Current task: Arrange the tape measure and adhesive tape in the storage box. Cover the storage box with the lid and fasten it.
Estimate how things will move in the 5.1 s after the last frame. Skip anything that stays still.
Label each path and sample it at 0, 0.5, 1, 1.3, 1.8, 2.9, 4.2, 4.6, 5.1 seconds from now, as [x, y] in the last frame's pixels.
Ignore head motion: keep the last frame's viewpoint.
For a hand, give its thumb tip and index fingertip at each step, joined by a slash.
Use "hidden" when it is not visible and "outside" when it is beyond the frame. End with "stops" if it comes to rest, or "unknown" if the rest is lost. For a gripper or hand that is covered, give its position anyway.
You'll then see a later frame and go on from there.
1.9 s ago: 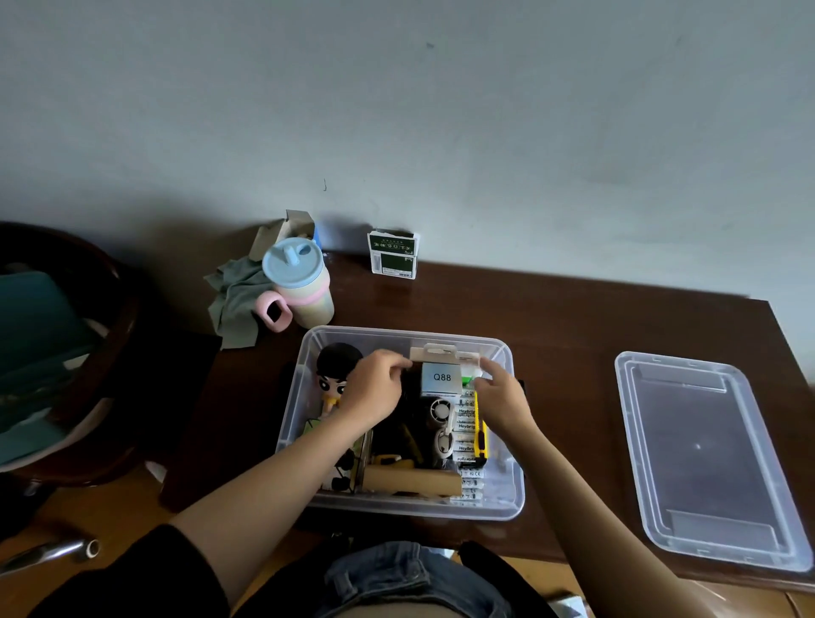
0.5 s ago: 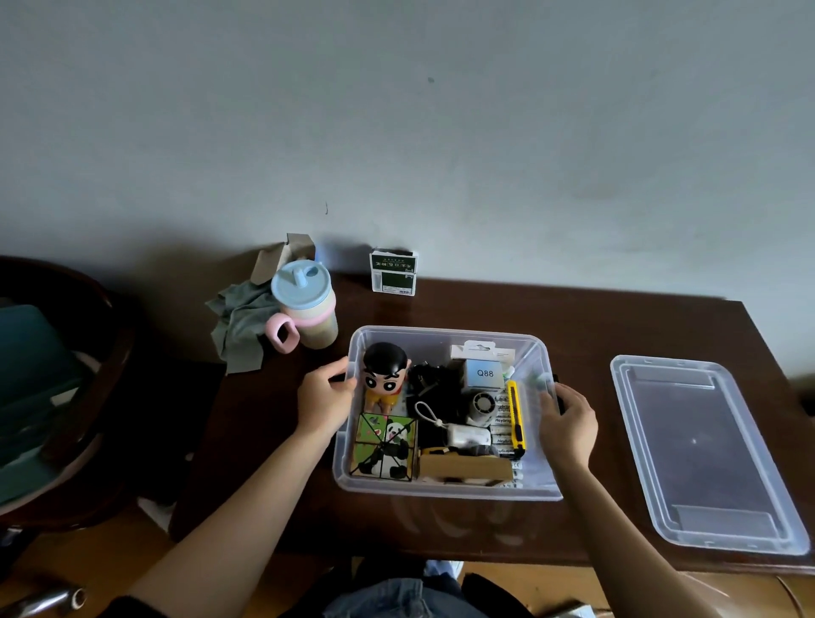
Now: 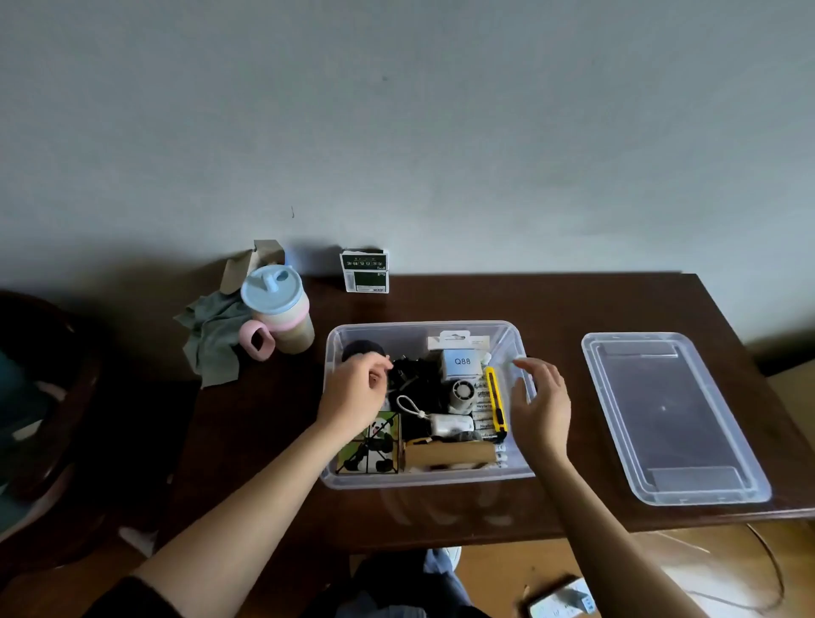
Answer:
clear plastic lid: [669, 413] [669, 413] [669, 413] [669, 413] [669, 413] [669, 413] [665, 415] [687, 385] [683, 331]
small white tape measure with loop strap: [451, 424] [458, 425] [467, 420] stops
left hand: [377, 374]/[387, 363] [403, 395]/[409, 400] [463, 392]/[464, 394] [471, 384]/[474, 385] [442, 403]/[457, 409] [442, 370]/[446, 380] [635, 453]/[611, 428] [702, 463]/[653, 407] [648, 347]/[645, 333]
right hand: [520, 380]/[514, 364] [491, 392]/[474, 393] [454, 400]/[472, 417] [455, 396]/[476, 418] [485, 420]/[490, 433] [500, 403]/[485, 400] [748, 482]/[754, 473] [770, 442]/[768, 452] [762, 352]/[759, 342]

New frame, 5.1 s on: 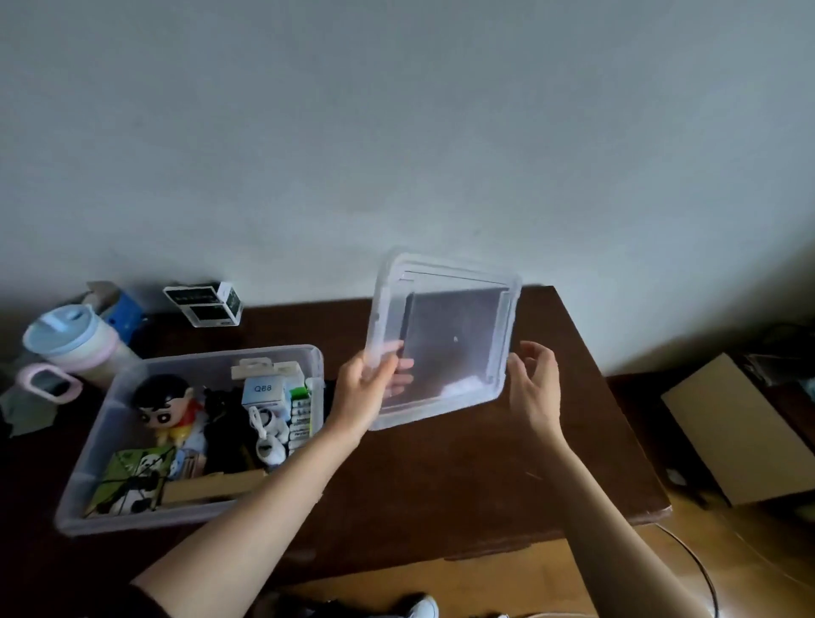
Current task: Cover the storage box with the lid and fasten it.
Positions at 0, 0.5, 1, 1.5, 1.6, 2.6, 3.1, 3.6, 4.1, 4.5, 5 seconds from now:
clear plastic lid: [446, 339] [277, 362] [189, 415] [202, 429] [203, 428] [204, 426] [199, 426] [213, 429] [211, 437] [214, 437] [207, 438]
left hand: [394, 357]/[399, 343] [180, 375]/[180, 365] [78, 418]/[80, 438] [87, 438]/[91, 437] [88, 440]/[93, 437] [132, 399]/[122, 366] [108, 433]/[79, 410] [101, 438]/[82, 441] [112, 435]/[117, 435] [108, 430]/[113, 423] [76, 420]/[106, 425]
right hand: [513, 353]/[518, 344] [383, 340]/[389, 331] [301, 388]/[319, 383] [309, 401]/[325, 392] [309, 404]/[323, 396] [269, 371]/[301, 340] [286, 410]/[319, 381] [311, 415]/[335, 412] [308, 414]/[319, 410] [310, 413]/[328, 402] [305, 409]/[321, 391]

